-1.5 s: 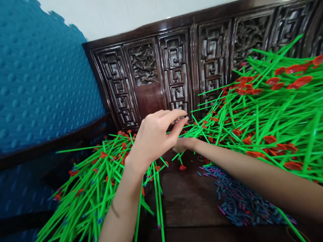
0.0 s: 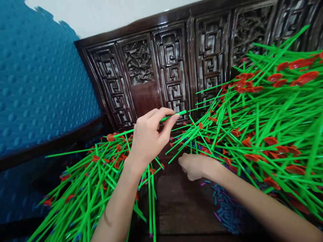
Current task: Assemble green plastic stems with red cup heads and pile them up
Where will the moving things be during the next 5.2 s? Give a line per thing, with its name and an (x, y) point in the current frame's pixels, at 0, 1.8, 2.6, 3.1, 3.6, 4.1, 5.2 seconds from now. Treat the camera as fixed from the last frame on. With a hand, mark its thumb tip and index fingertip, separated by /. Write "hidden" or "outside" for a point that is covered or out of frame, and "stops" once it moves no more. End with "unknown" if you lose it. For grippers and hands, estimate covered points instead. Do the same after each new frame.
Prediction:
green stem with red cup head: (149, 125) (142, 127) hidden (149, 125) (152, 130) (151, 129) (171, 146)
left hand: (178, 117)/(177, 117) (177, 121)/(182, 117) (176, 120)/(184, 116) (177, 120)/(184, 117) (183, 120)/(188, 122) (182, 131)/(188, 132) (175, 115)/(170, 100)

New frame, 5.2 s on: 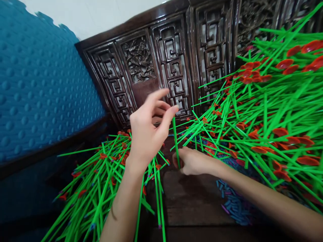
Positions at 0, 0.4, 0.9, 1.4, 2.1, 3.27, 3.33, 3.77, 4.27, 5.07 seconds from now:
green stem with red cup head: (176, 140) (178, 145) (179, 143) (180, 143) (143, 145) hidden hidden hidden hidden hidden
green stem with red cup head: hidden hidden hidden hidden hidden (174, 116) (170, 114) (158, 112) (158, 116) (155, 117)
left hand: (178, 110)/(172, 94) (179, 125)/(179, 124) (183, 127)/(182, 130) (181, 128)/(183, 120) (149, 134)/(149, 133) (171, 121)/(182, 115) (166, 118)/(177, 111) (164, 110)/(167, 106) (168, 114)/(170, 111) (171, 111)/(163, 123)
right hand: (184, 172)/(177, 168) (178, 168)/(181, 167) (183, 167)/(183, 167) (178, 168)/(181, 167) unknown

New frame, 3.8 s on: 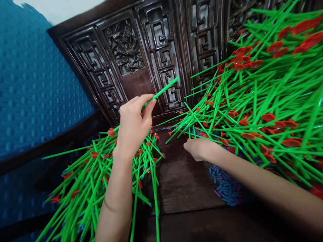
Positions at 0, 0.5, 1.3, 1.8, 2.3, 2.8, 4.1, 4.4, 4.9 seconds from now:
green stem with red cup head: (146, 104) (147, 109) (144, 110) (146, 109) (145, 110) (131, 96) (172, 138) stops
left hand: (153, 102)/(156, 98) (158, 106)/(160, 103) (160, 102)/(153, 115) (161, 103)/(155, 116) (161, 103)/(154, 117) (153, 100)/(148, 98) (175, 119)/(175, 109) (174, 120)/(173, 109) (175, 126)/(172, 107)
right hand: (202, 157)/(191, 155) (198, 160)/(185, 155) (185, 84)/(187, 87) (182, 86)/(184, 89) (180, 88)/(184, 90) (176, 100)/(180, 102) (176, 163)/(177, 162) (176, 163)/(177, 161) (172, 167)/(174, 162)

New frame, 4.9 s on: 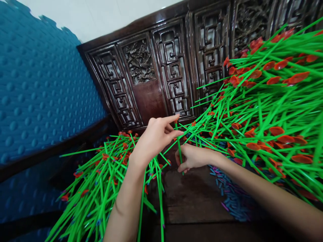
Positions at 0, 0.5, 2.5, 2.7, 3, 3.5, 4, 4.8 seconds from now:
green stem with red cup head: (179, 145) (153, 154) hidden hidden hidden hidden hidden hidden
green stem with red cup head: hidden hidden hidden hidden hidden hidden (191, 110) (165, 114)
left hand: (184, 134)/(181, 116) (155, 140)/(155, 126) (156, 153)/(154, 151) (155, 150)/(153, 147) (155, 151)/(156, 137) (159, 149)/(161, 135) (167, 139)/(167, 132) (170, 113)/(168, 117)
right hand: (178, 175)/(181, 170) (166, 155)/(169, 154) (179, 97)/(186, 95) (193, 88)/(199, 87) (187, 125)/(188, 125) (183, 133)/(183, 128) (190, 111)/(186, 108) (212, 160)/(202, 161)

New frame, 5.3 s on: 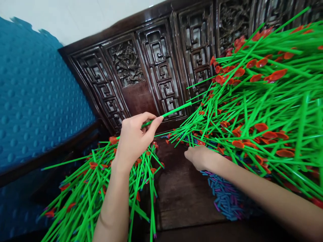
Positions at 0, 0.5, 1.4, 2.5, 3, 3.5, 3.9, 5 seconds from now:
left hand: (162, 119)/(158, 124) (162, 121)/(158, 126) (161, 122)/(157, 126) (160, 122)/(157, 128) (160, 122)/(157, 128) (161, 124)/(158, 131) stops
right hand: (202, 165)/(190, 162) (203, 166)/(192, 164) (187, 111)/(184, 111) (189, 112)/(188, 112) (189, 114)/(187, 114) (192, 112)/(192, 113) (191, 113)/(196, 112) (194, 120)/(201, 121)

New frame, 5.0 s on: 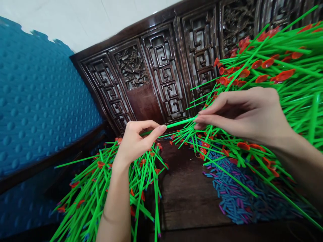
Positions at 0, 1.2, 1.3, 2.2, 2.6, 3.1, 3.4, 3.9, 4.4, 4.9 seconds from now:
green stem with red cup head: (159, 129) (149, 139) (147, 139) (144, 134) (144, 132) (145, 134) (145, 136) (149, 118) (166, 144) (175, 152)
left hand: (166, 128)/(163, 135) (177, 132)/(177, 134) (177, 133)/(177, 136) (174, 129)/(174, 128) (171, 127)/(173, 127) (175, 127)/(175, 128) (176, 132)/(178, 132) (160, 116)/(156, 117) (166, 121)/(162, 108) (175, 135)/(176, 123)
right hand: (197, 122)/(204, 123) (182, 130)/(175, 135) (182, 133)/(176, 138) (176, 132)/(179, 129) (179, 126)/(178, 124) (179, 128)/(174, 130) (178, 133)/(176, 135) (171, 161)/(175, 157) (179, 176)/(178, 173) (176, 176)/(180, 177)

